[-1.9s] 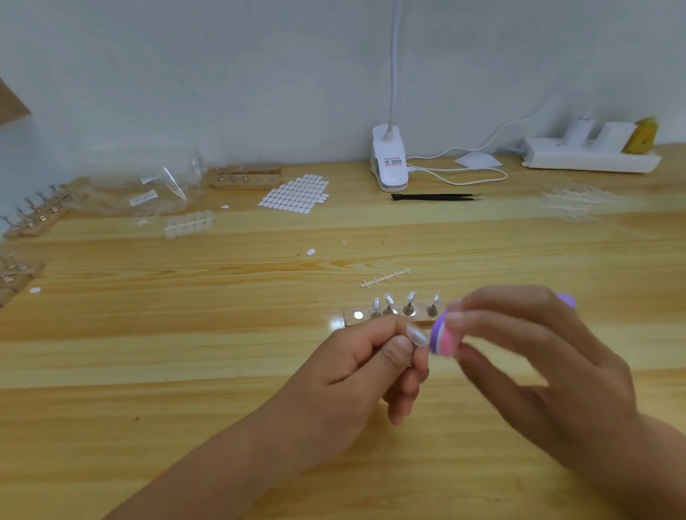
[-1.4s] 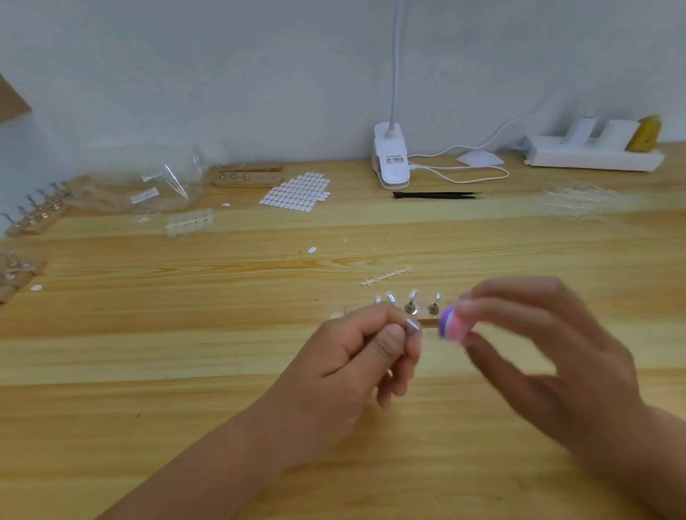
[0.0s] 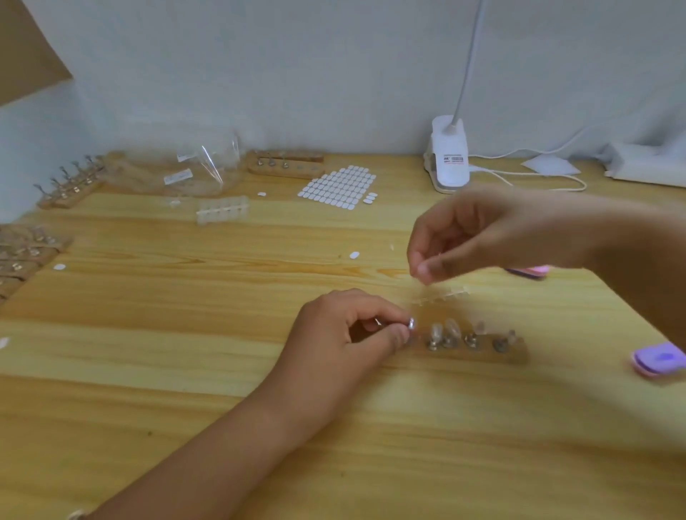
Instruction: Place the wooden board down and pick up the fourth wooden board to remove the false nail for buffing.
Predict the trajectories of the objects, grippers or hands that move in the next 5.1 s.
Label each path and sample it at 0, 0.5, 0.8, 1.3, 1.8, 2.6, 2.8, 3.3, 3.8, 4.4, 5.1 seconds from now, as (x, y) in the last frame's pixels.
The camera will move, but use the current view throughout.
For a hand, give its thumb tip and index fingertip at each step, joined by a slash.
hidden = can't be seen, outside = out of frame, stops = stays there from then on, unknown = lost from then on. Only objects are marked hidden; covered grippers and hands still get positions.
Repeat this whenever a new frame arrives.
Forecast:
pink and purple nail buffer: (528, 271) (528, 271) (528, 271) (528, 271) (528, 271) (528, 271) (528, 271) (503, 356) (488, 389) (498, 390) (516, 371)
metal stand with false nail: (411, 327) (406, 332) (407, 334) (410, 333) (415, 336) (421, 336) (423, 336) (429, 336) stops
metal stand with false nail: (434, 339) (434, 339) (434, 339) (434, 339) (434, 339) (484, 408) (478, 386) (481, 371) (489, 385) (499, 403) (503, 385)
left hand: (409, 332)/(419, 330) (413, 332)/(414, 326) (412, 332)/(416, 320) (429, 335)/(429, 313) (432, 333)/(431, 327) (480, 398)/(483, 367) (481, 401)/(486, 356) (495, 402)/(498, 339) (510, 413)/(514, 358) (537, 423)/(513, 364) (520, 397)/(521, 349)
right hand: (418, 278)/(417, 277) (402, 318)/(401, 320) (400, 320)/(408, 323) (415, 286)/(415, 297) (437, 358)/(438, 350) (517, 348)/(497, 329) (531, 247)/(516, 232) (509, 359)/(504, 318) (518, 370)/(509, 341) (529, 375)/(525, 341) (542, 359)/(542, 342)

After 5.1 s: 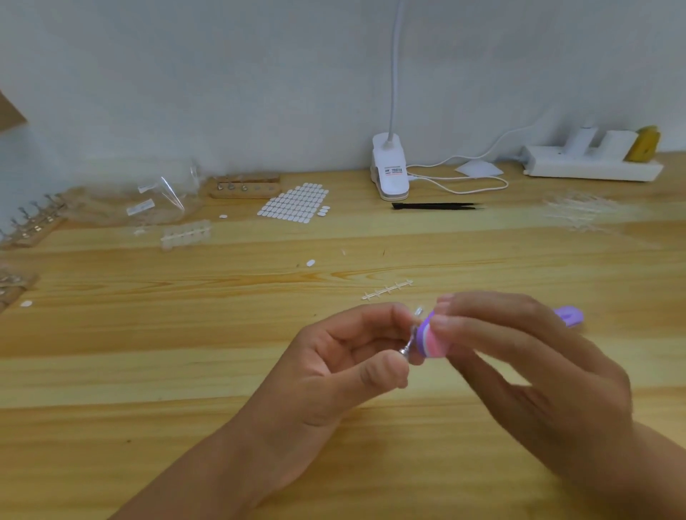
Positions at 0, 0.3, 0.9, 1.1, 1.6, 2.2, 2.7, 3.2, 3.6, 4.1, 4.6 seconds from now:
pink and purple nail buffer: (431, 338) (429, 347) (426, 355) (432, 348) (439, 320) (423, 324) (399, 355) (440, 301) (439, 305) (431, 309) (443, 305)
metal stand with false nail: (408, 345) (409, 336) (416, 336) (410, 331) (404, 326) (403, 359) (401, 377) (384, 345) (368, 302) (380, 319) (380, 321)
left hand: (412, 349)/(425, 318) (409, 336)/(432, 324) (417, 349)/(436, 339) (413, 353)/(433, 335) (399, 329)/(423, 326) (421, 386)/(412, 354) (421, 391)/(414, 358) (397, 362)/(392, 334) (375, 317)/(369, 287) (390, 334)/(388, 307) (400, 322)/(406, 306)
right hand: (446, 325)/(438, 310) (436, 333)/(437, 318) (434, 339)/(435, 334) (439, 334)/(440, 324) (451, 319)/(437, 319) (446, 326)/(424, 297) (456, 349)/(402, 333) (464, 302)/(446, 279) (454, 305)/(445, 280) (446, 310)/(436, 285) (447, 313)/(438, 299)

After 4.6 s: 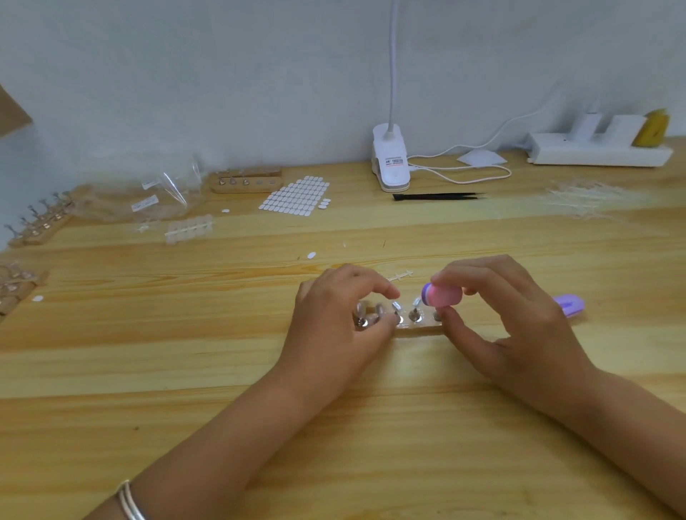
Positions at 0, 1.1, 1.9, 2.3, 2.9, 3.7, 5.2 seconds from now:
pink and purple nail buffer: (441, 294) (451, 291) (462, 274) (444, 297) (455, 284) (449, 303) (433, 316)
metal stand with false nail: (398, 314) (440, 290) (444, 302) (441, 311) (443, 314) (436, 311) (440, 326)
left hand: (399, 312)/(404, 296) (442, 314)/(454, 277) (452, 337)/(435, 291) (451, 340)/(439, 296) (449, 338)/(438, 294) (445, 334)/(440, 294) (443, 338)/(450, 299)
right hand: (446, 302)/(436, 288) (451, 313)/(460, 266) (466, 295)/(466, 257) (457, 301)/(454, 271) (466, 290)/(462, 262) (462, 305)/(450, 284) (457, 310)/(438, 296)

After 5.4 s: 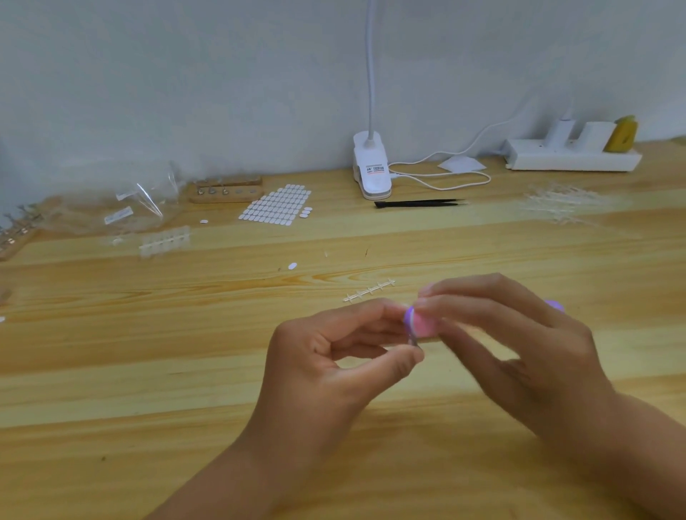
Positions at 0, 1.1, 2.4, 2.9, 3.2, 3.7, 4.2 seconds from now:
pink and purple nail buffer: (421, 323) (404, 332) (440, 301) (435, 307) (425, 332) (411, 335) (426, 319)
metal stand with false nail: (414, 340) hidden (413, 309) stops
left hand: (421, 351)/(424, 312) (415, 345)/(418, 309) (405, 313)/(425, 297) (409, 313)/(425, 298) (409, 314)/(429, 297) (409, 315)/(431, 303) (404, 311)/(427, 300)
right hand: (438, 320)/(422, 303) (439, 327)/(418, 300) (444, 305)/(443, 290) (440, 308)/(436, 301) (437, 317)/(439, 294) (428, 321)/(422, 306) (440, 313)/(423, 305)

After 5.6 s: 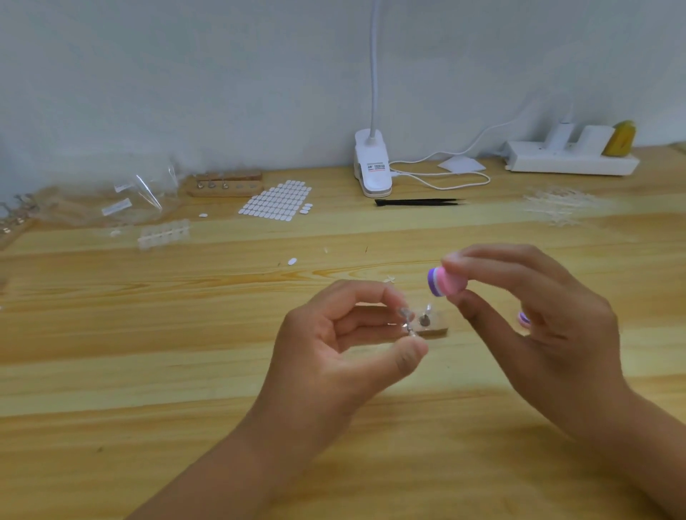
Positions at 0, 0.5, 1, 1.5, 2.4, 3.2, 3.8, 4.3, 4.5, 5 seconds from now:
pink and purple nail buffer: (445, 281) (411, 324) (415, 311) (412, 326) (418, 317) (433, 304) (444, 295) (445, 297) (423, 323) (426, 322)
metal stand with false nail: (407, 323) (410, 345) (405, 338) (412, 348) (411, 342) (413, 322) (415, 309) (395, 313) (401, 327) (401, 327)
left hand: (426, 348)/(410, 313) (419, 358)/(423, 315) (418, 358)/(418, 332) (422, 357)/(426, 318) (422, 358)/(422, 323) (426, 342)/(430, 305) (416, 326)/(428, 296) (407, 322)/(424, 331) (428, 328)/(433, 336) (417, 337)/(429, 353)
right hand: (455, 287)/(455, 256) (434, 319)/(416, 296) (442, 307)/(416, 289) (437, 315)/(412, 302) (441, 313)/(413, 304) (446, 305)/(436, 287) (451, 298)/(449, 277) (453, 301)/(451, 284) (437, 317)/(420, 310) (443, 313)/(421, 301)

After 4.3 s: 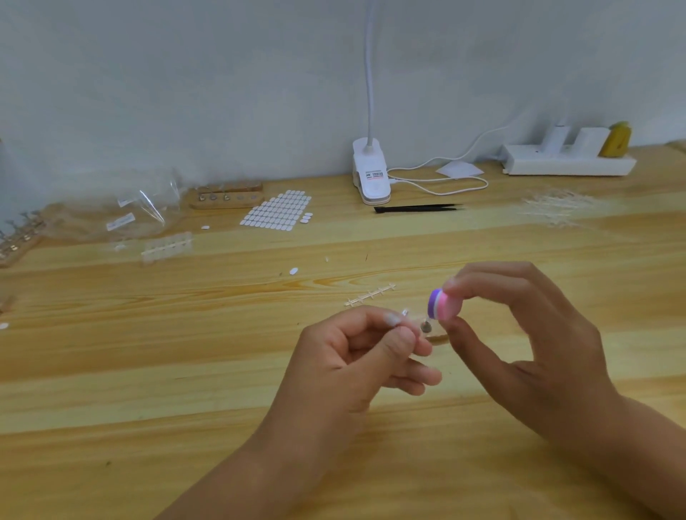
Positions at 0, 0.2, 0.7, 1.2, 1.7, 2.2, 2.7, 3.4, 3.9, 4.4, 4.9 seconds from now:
pink and purple nail buffer: (444, 305) (423, 331) (426, 329) (430, 315) (438, 315) (446, 298) (411, 342) (420, 333) (430, 310) (420, 321) (429, 304)
metal stand with false nail: (394, 322) (401, 336) (401, 336) (405, 333) (411, 326) (403, 318) hidden hidden (400, 322) (402, 325) (405, 328)
left hand: (407, 330)/(424, 339) (428, 337)/(433, 344) (417, 345)/(430, 361) (420, 346)/(433, 357) (417, 337)/(422, 339) (403, 328)/(422, 346) (410, 331)/(426, 357) (406, 330)/(426, 358) (399, 328)/(411, 337) (406, 339)/(420, 333) (410, 336)/(422, 331)
right hand: (452, 308)/(449, 291) (437, 325)/(420, 318) (443, 320)/(421, 309) (447, 312)/(430, 301) (450, 314)/(444, 291) (457, 305)/(448, 282) (431, 329)/(415, 313) (441, 323)/(420, 309) (445, 312)/(427, 295) (436, 326)/(421, 305) (441, 312)/(425, 294)

